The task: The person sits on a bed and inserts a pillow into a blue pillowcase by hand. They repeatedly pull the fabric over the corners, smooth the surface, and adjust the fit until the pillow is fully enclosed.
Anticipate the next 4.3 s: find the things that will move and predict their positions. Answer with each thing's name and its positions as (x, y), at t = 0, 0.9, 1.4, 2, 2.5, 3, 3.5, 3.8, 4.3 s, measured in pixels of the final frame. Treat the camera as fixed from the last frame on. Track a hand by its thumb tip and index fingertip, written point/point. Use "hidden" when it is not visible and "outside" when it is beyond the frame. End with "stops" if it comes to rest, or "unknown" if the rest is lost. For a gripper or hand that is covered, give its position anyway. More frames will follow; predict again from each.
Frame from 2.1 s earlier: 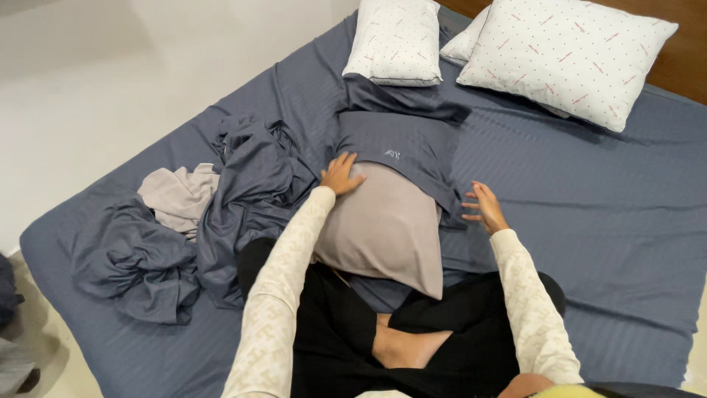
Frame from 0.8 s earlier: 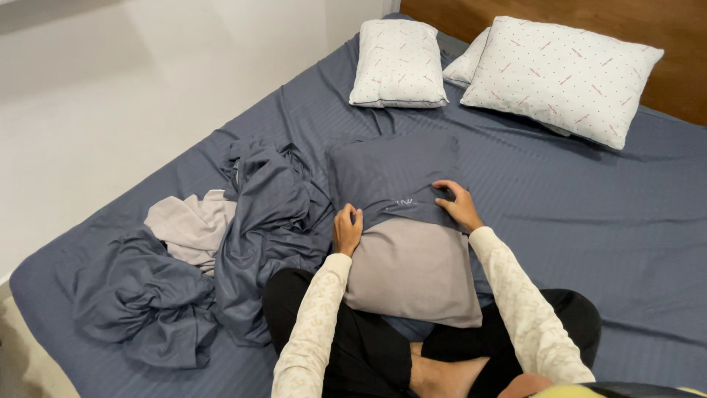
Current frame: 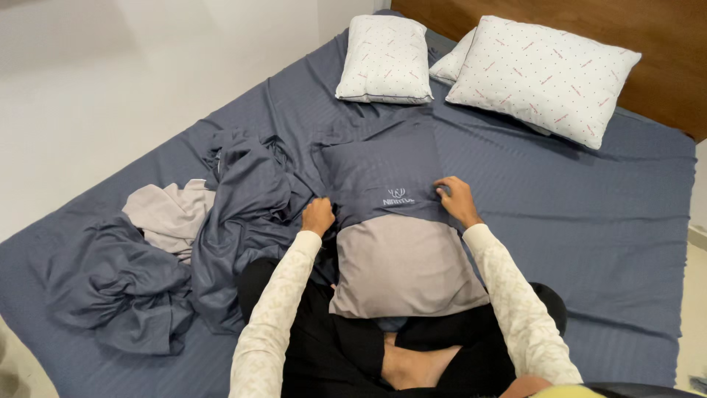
beige pillow: (402, 261) (411, 272) (408, 271) (408, 281) (403, 274) (408, 280) (404, 273) (401, 278) (403, 288)
blue pillowcase: (384, 175) (392, 181) (402, 183) (401, 192) (396, 183) (406, 194) (385, 143) (375, 193) (366, 197)
left hand: (329, 207)/(327, 205) (386, 212)/(382, 211) (360, 221)/(352, 215) (358, 221)/(358, 218) (360, 216)/(359, 213) (361, 221)/(356, 222) (417, 172)/(419, 152) (342, 223)/(339, 223) (349, 227)/(337, 225)
right hand: (438, 189)/(436, 182) (442, 215)/(446, 211) (450, 223)/(452, 208) (448, 220)/(445, 226) (433, 213)/(434, 211) (448, 221)/(451, 219) (451, 220)/(447, 217) (434, 198)/(434, 187) (408, 215)/(412, 219)

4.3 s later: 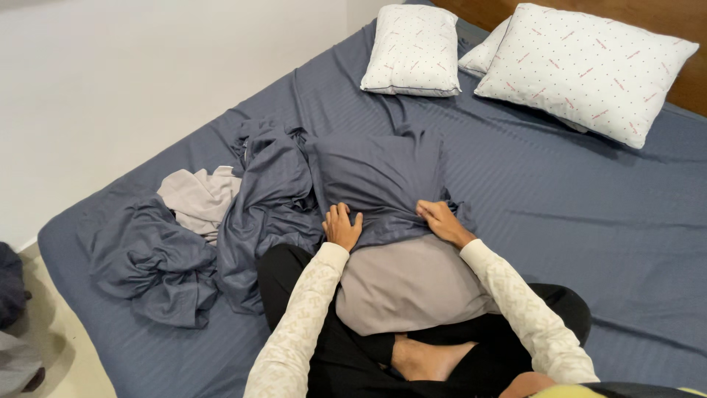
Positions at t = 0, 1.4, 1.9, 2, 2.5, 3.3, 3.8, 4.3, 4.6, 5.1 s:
beige pillow: (411, 279) (406, 262) (402, 272) (402, 272) (398, 273) (398, 252) (410, 260) (408, 269) (417, 268) (416, 271)
blue pillowcase: (378, 186) (404, 172) (405, 183) (405, 182) (406, 183) (413, 155) (400, 167) (400, 173) (398, 176) (410, 180)
left hand: (360, 214)/(348, 212) (363, 201)/(363, 201) (370, 208)/(360, 214) (368, 206)/(355, 216) (366, 206)/(364, 205) (404, 160)/(400, 152) (367, 197)/(368, 193) (370, 207)/(364, 206) (356, 203)/(351, 207) (358, 203)/(352, 202)
right hand: (421, 205)/(425, 209) (437, 194)/(441, 191) (441, 201)/(450, 211) (441, 202)/(449, 212) (442, 210)/(444, 204) (442, 207)/(440, 198) (464, 198)/(465, 182) (426, 212)/(431, 217) (452, 211)/(460, 204) (465, 210)/(474, 224)

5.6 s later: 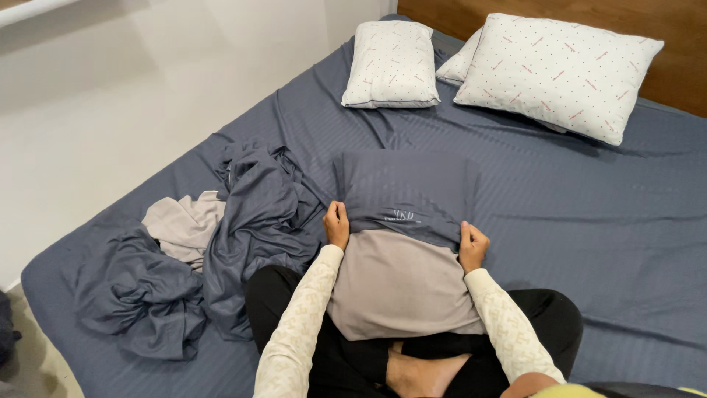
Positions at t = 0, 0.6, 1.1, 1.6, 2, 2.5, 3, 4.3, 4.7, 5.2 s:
beige pillow: (402, 280) (398, 288) (394, 274) (425, 274) (407, 260) (400, 269) (392, 273) (411, 262) (395, 263) (399, 268)
blue pillowcase: (404, 196) (400, 195) (402, 185) (398, 189) (397, 164) (388, 184) (393, 182) (383, 176) (409, 180) (408, 183)
left hand: (341, 204)/(342, 209) (367, 224)/(360, 230) (360, 198)/(361, 207) (363, 216)/(340, 202) (358, 186)/(345, 178) (359, 209)/(358, 201) (354, 218)/(347, 215) (377, 222)/(360, 205) (343, 218)/(345, 209) (353, 220)/(344, 205)
right hand: (464, 222)/(467, 237) (430, 225)/(433, 229) (439, 220)/(448, 206) (471, 217)/(466, 211) (452, 211)/(447, 206) (412, 206)/(415, 187) (413, 211)/(418, 204) (423, 183)/(423, 185) (421, 220)/(429, 215) (447, 230)/(447, 217)

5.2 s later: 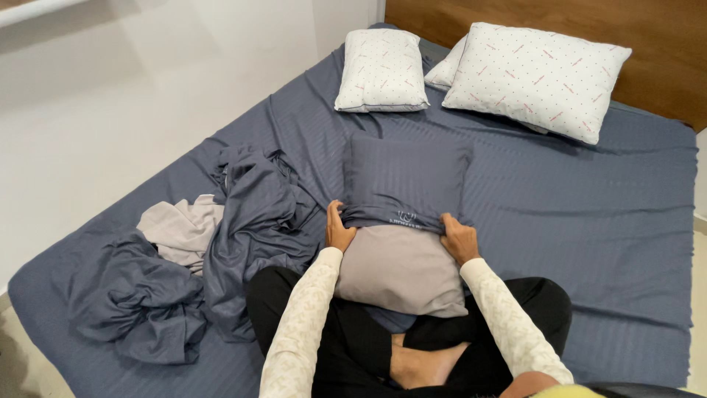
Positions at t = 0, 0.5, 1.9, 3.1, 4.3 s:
beige pillow: (400, 265) (408, 241) (393, 262) (405, 276) (407, 242)
blue pillowcase: (405, 182) (402, 173) (393, 181) (398, 184) (404, 158)
left hand: (353, 221)/(344, 206) (355, 200)/(352, 195) (368, 228)/(355, 229) (373, 241)/(378, 227) (388, 166)/(386, 160)
right hand: (445, 227)/(444, 214) (464, 202)/(473, 194) (429, 227)/(422, 209) (412, 266)/(397, 248) (446, 203)/(446, 204)

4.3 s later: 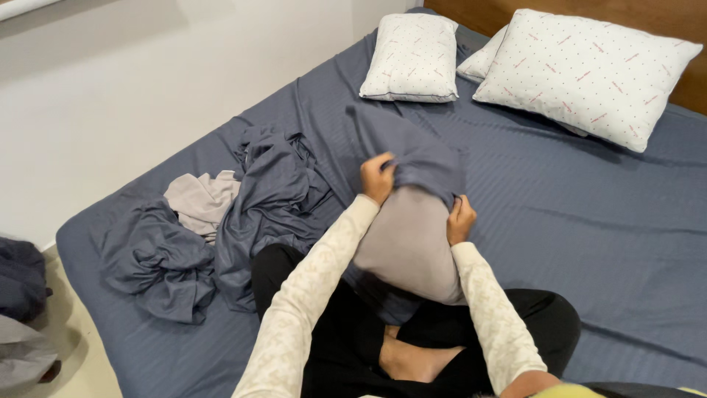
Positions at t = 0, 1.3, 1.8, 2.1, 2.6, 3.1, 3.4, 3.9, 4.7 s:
beige pillow: (409, 239) (413, 241) (411, 247) (398, 255) (405, 255) (403, 205) (407, 234) (418, 205) (419, 241)
blue pillowcase: (414, 155) (396, 161) (410, 170) (388, 176) (393, 174) (403, 144) (429, 130) (420, 134) (436, 160)
left hand: (394, 161)/(393, 155) (377, 220)/(354, 195) (371, 215)/(366, 211) (368, 229)/(367, 222) (347, 219)/(346, 199) (355, 168)/(358, 150) (346, 208)/(346, 198) (402, 157)/(401, 158) (381, 200)/(382, 186)
right hand: (455, 204)/(455, 205) (462, 217)/(463, 212) (465, 241)/(469, 230) (434, 228)/(435, 208) (469, 231)/(467, 218) (464, 209)/(468, 203) (476, 220)/(481, 196) (434, 223)/(432, 217) (451, 222)/(467, 195)

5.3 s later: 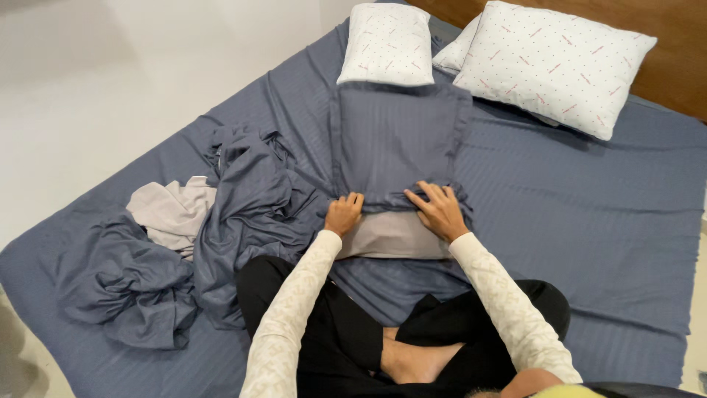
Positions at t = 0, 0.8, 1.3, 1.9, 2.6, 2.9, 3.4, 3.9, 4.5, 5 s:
beige pillow: (393, 234) (403, 251) (395, 251) (384, 262) (368, 253) (361, 250) (403, 192) (397, 200) (386, 211) (392, 213)
blue pillowcase: (400, 147) (399, 167) (400, 176) (403, 184) (405, 207) (422, 198) (390, 100) (364, 135) (347, 142) (364, 145)
left hand: (359, 209)/(359, 197) (350, 230)/(359, 216) (343, 229)/(343, 223) (332, 228)/(341, 212) (332, 227)/(334, 227) (347, 204)/(354, 199) (452, 229)/(464, 219) (342, 219)/(326, 211) (340, 229)/(337, 224) (403, 255)/(411, 236)
right hand: (423, 208)/(410, 186) (456, 244)/(451, 224) (455, 249)/(463, 228) (446, 266)/(443, 244) (411, 317)/(402, 309) (404, 277)/(419, 262) (370, 222)/(361, 219) (346, 242)/(348, 247) (403, 169)/(400, 163) (426, 209)/(432, 211)

